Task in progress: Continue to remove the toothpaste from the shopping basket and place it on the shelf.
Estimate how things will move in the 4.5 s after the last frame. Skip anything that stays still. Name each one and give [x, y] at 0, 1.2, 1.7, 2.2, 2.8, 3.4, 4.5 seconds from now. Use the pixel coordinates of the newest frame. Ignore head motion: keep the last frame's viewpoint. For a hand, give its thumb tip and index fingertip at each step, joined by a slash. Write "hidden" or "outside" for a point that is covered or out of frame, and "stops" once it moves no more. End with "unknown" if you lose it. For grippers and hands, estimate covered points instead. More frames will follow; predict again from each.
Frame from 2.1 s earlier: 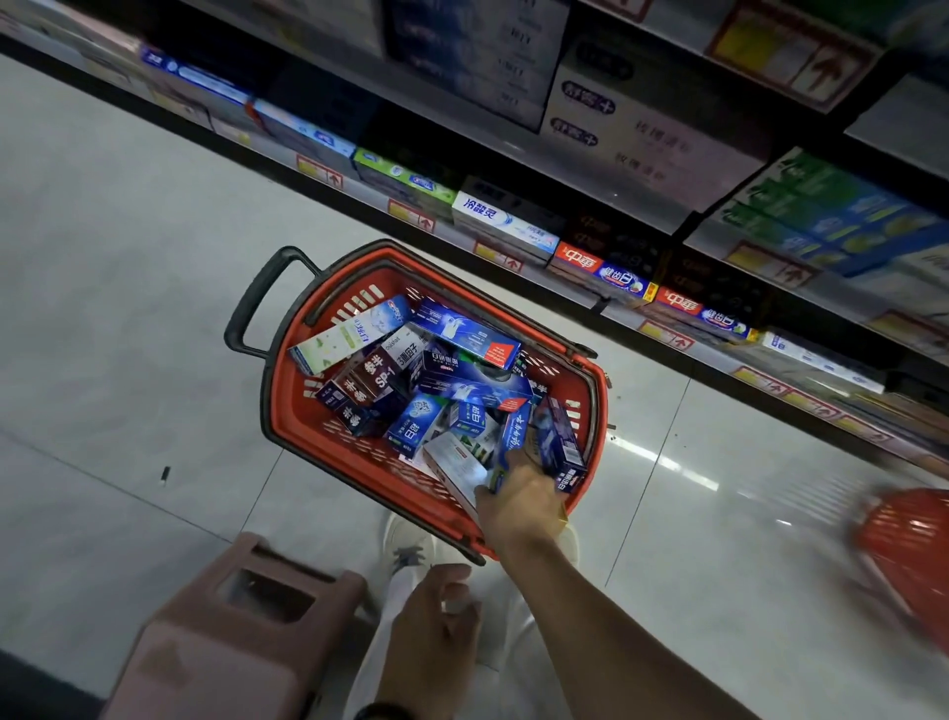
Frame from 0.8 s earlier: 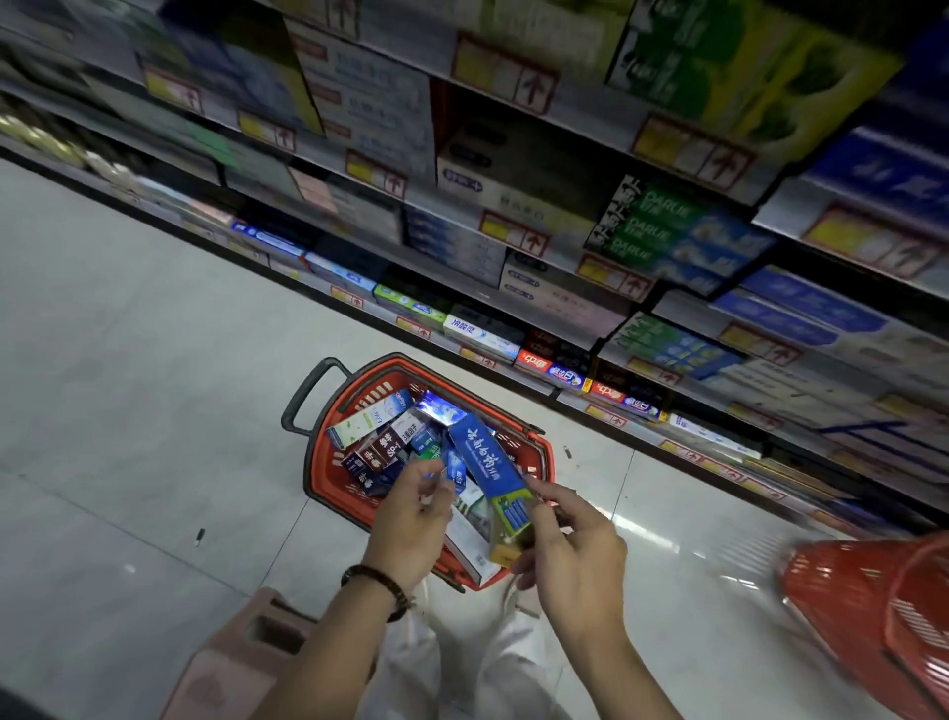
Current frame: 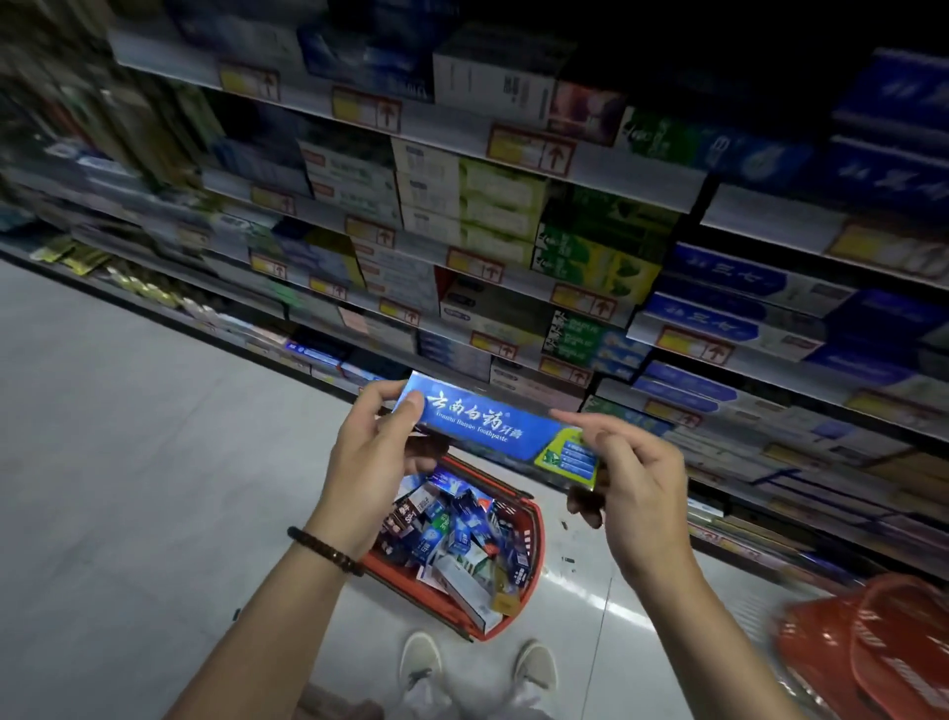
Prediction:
blue Yunnan Baiyao toothpaste box: [498, 430] outside outside outside outside hidden outside
left hand: [415, 395]/[418, 397] [689, 232]/[691, 176] [811, 243]/[773, 151] [803, 260]/[809, 133] [864, 359]/[901, 257] outside outside
right hand: [589, 432]/[551, 424] outside outside outside outside unknown

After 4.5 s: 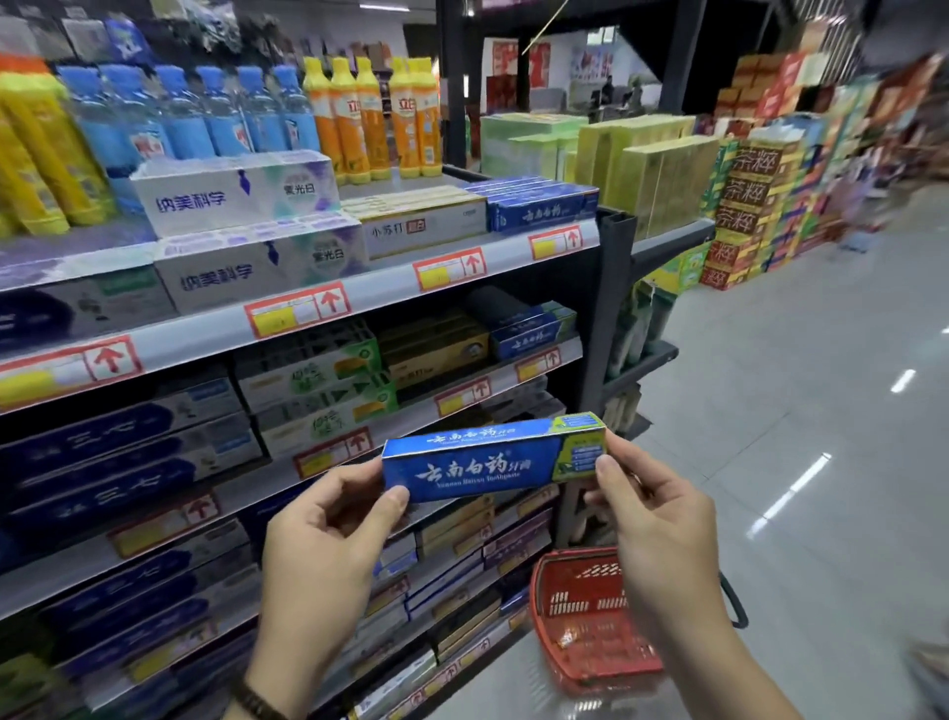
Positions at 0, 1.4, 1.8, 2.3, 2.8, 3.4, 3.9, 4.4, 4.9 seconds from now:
blue Yunnan Baiyao toothpaste box: [494, 457] [546, 312] stops
left hand: [397, 497]/[394, 468] [522, 350]/[496, 320] [532, 340]/[489, 325] [538, 342]/[517, 324] [542, 343]/[522, 323] [537, 347]/[495, 327] [512, 393]/[491, 375] [469, 443]/[448, 425] [353, 544]/[328, 524]
right hand: [606, 459]/[602, 428] [596, 309]/[595, 292] [571, 321]/[584, 291] [567, 330]/[582, 297] [562, 335]/[579, 300] [572, 338]/[579, 313] [537, 378]/[534, 365] [500, 426]/[495, 410] [407, 511]/[401, 490]

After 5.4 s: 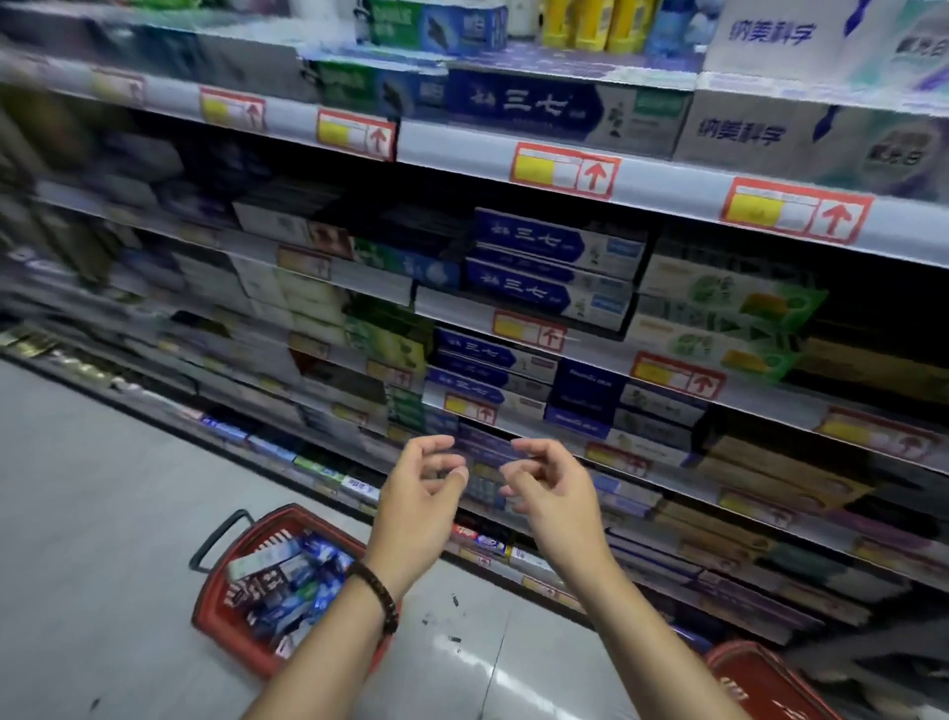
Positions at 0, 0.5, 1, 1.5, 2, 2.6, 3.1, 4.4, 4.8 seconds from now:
yellow baking soda toothpaste box: hidden [340, 665] [340, 665] [340, 665] [340, 665] [340, 665] [343, 646] [314, 624] [291, 592]
left hand: [460, 470]/[453, 444] [329, 512]/[324, 491] [204, 569]/[198, 548] [212, 581]/[210, 561] [257, 574]/[254, 566] [312, 616]/[311, 606] [322, 640]/[330, 629] [298, 610]/[298, 603] [257, 576]/[257, 566]
right hand: [510, 468]/[511, 448] [389, 494]/[387, 475] [274, 548]/[270, 528] [266, 571]/[268, 559] [302, 568]/[304, 561] [339, 607]/[339, 601] [341, 653]/[356, 640] [303, 632]/[328, 628] [285, 619]/[306, 605]

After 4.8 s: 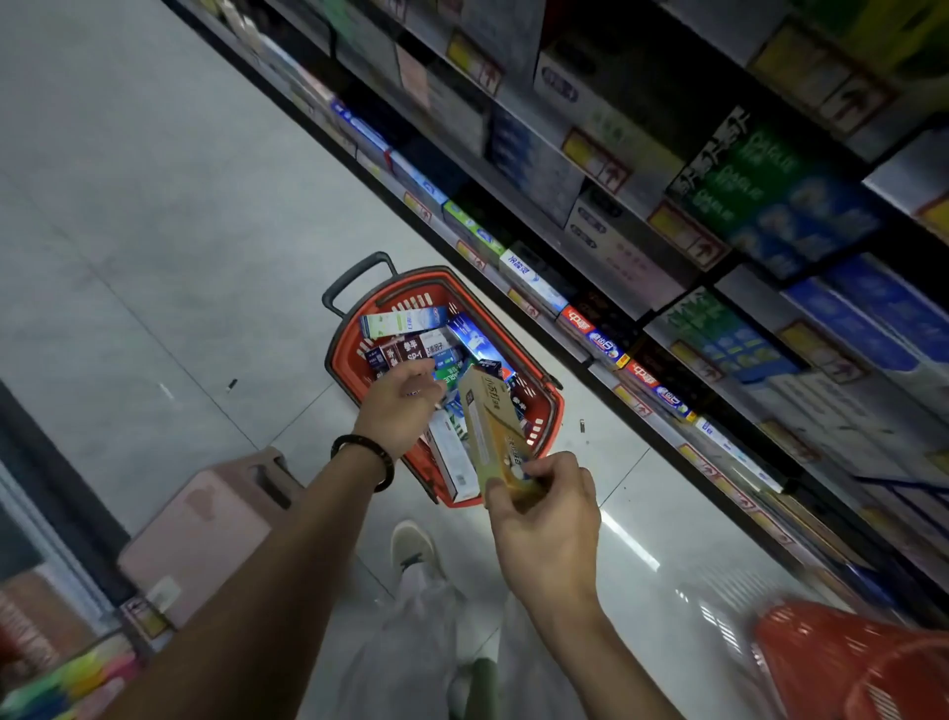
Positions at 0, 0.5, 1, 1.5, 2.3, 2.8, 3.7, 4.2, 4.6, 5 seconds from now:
yellow baking soda toothpaste box: [495, 434] [496, 446] [568, 367] outside hidden hidden hidden hidden hidden hidden
left hand: [439, 382]/[437, 364] [449, 328]/[454, 329] [469, 221]/[467, 217] outside unknown
right hand: [493, 479]/[525, 470] [493, 524]/[556, 517] [617, 514]/[740, 485] unknown

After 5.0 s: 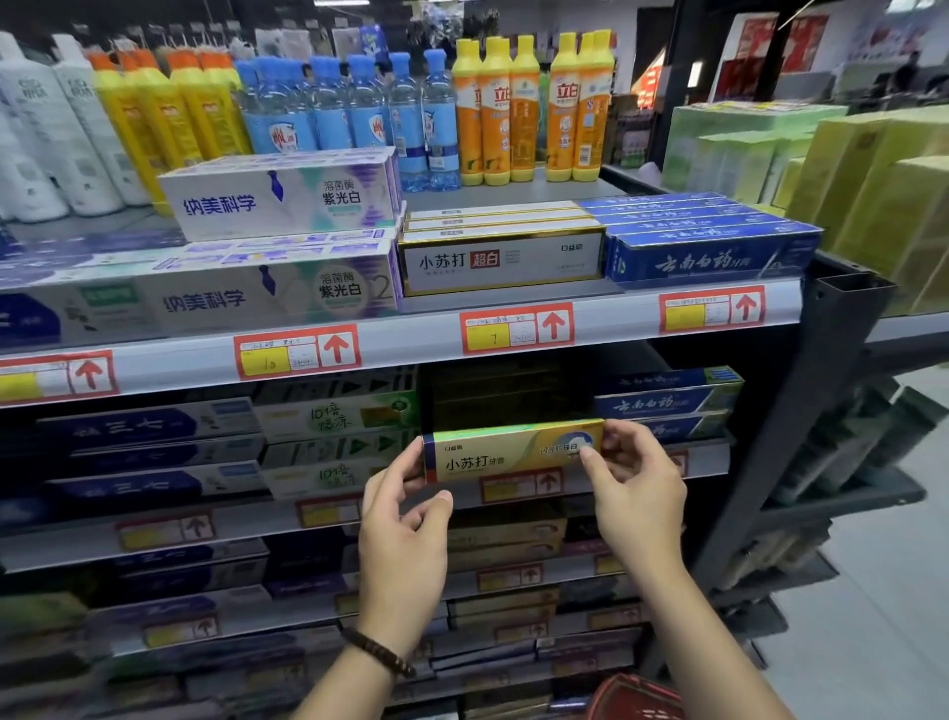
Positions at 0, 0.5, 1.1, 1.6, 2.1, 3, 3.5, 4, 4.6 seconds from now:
left hand: [442, 492]/[422, 440] [455, 498]/[426, 438] [463, 493]/[430, 442] [473, 497]/[424, 445] [483, 503]/[438, 448] [489, 518]/[458, 461] [454, 561]/[429, 519] [342, 606]/[320, 575] outside
right hand: [585, 447]/[602, 427] [582, 449]/[603, 424] [578, 455]/[603, 428] [568, 463]/[600, 431] [556, 479]/[591, 436] [552, 497]/[570, 460] [522, 547]/[529, 513] [397, 610]/[407, 565] outside

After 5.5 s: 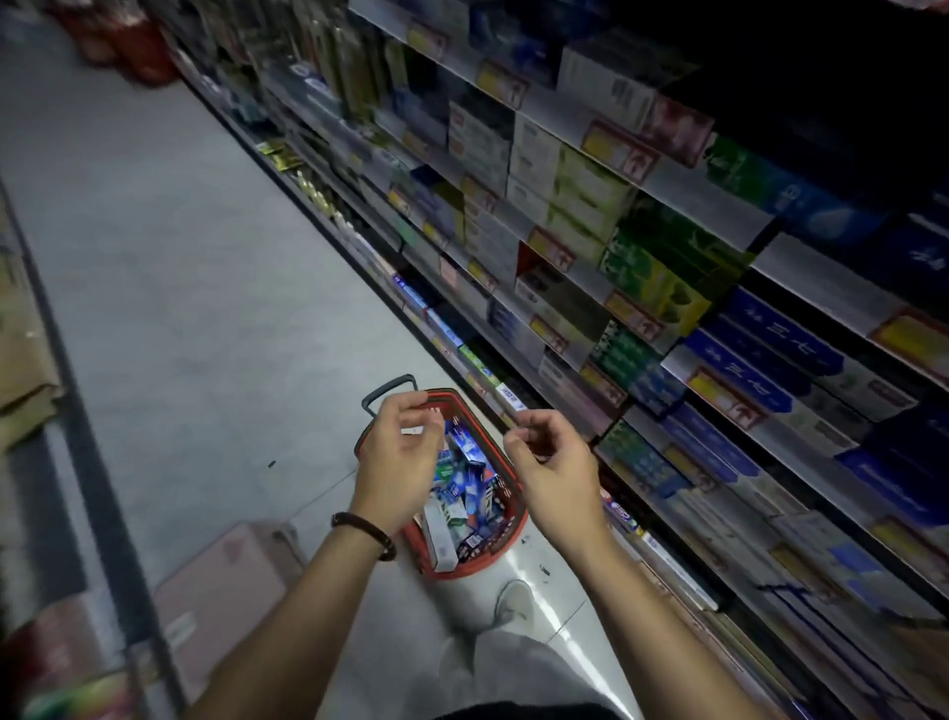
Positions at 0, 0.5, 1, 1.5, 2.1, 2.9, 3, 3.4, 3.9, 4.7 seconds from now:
white gold-edged toothpaste box: [439, 534] [439, 534] [439, 534] [433, 527] [434, 528] [431, 510] [432, 502] [424, 447] [415, 400] [429, 319]
left hand: [435, 415]/[428, 399] [402, 444]/[396, 434] [385, 462]/[379, 454] [399, 503]/[398, 494] [408, 522]/[406, 514] [388, 490]/[384, 481] [382, 480]/[379, 472] [374, 424]/[371, 416] [376, 351]/[372, 344] [397, 275]/[387, 263]
right hand: [513, 438]/[513, 423] [464, 441]/[465, 432] [432, 484]/[437, 477] [427, 534]/[443, 520] [421, 539]/[439, 516] [423, 506]/[435, 491] [423, 498]/[435, 483] [419, 445]/[426, 426] [412, 400]/[417, 378] [435, 301]/[437, 296]

